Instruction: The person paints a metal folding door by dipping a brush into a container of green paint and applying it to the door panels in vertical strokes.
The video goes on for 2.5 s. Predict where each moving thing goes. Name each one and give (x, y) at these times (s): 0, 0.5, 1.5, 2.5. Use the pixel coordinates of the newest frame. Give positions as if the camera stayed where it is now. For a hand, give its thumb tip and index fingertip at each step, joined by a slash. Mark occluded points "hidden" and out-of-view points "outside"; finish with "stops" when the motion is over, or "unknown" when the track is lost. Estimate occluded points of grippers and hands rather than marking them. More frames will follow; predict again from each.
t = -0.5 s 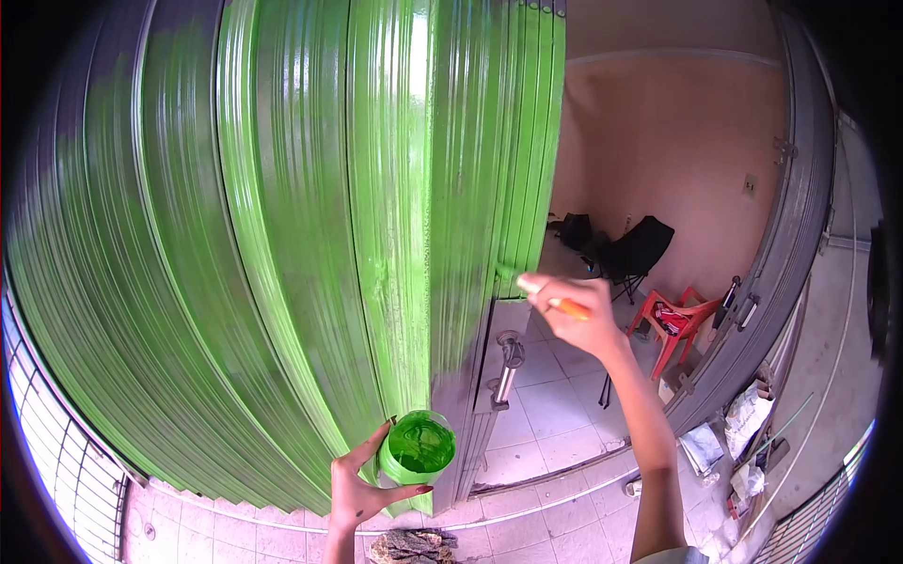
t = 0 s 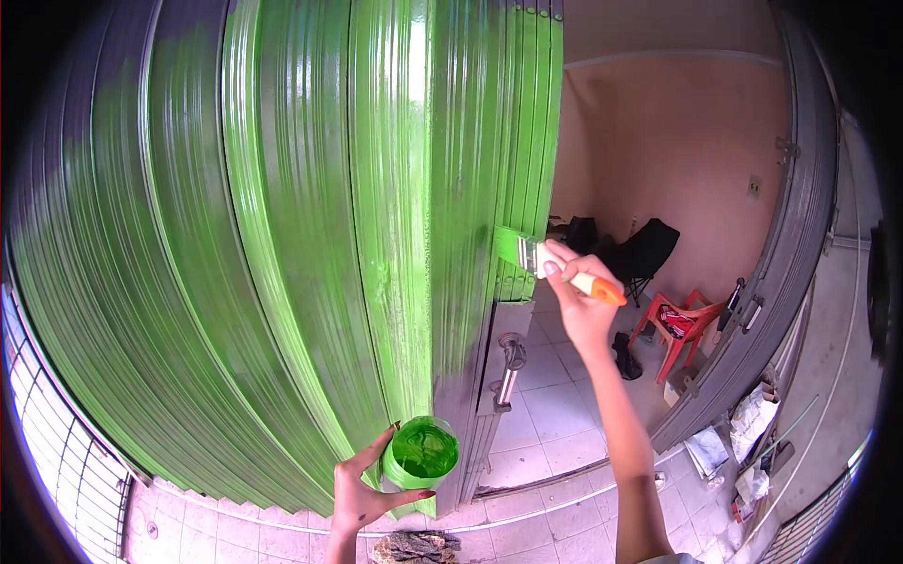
paintbrush with orange-tipped handle: (555, 265) (499, 365) (504, 330) (515, 321)
container of green paint: (422, 454) (418, 457) (411, 452) (394, 462)
left hand: (430, 491)/(390, 430) (427, 493)/(386, 432) (421, 490)/(381, 429) (406, 498)/(363, 440)
right hand: (544, 269)/(557, 280) (514, 371)/(512, 374) (516, 336)/(516, 340) (518, 331)/(529, 339)

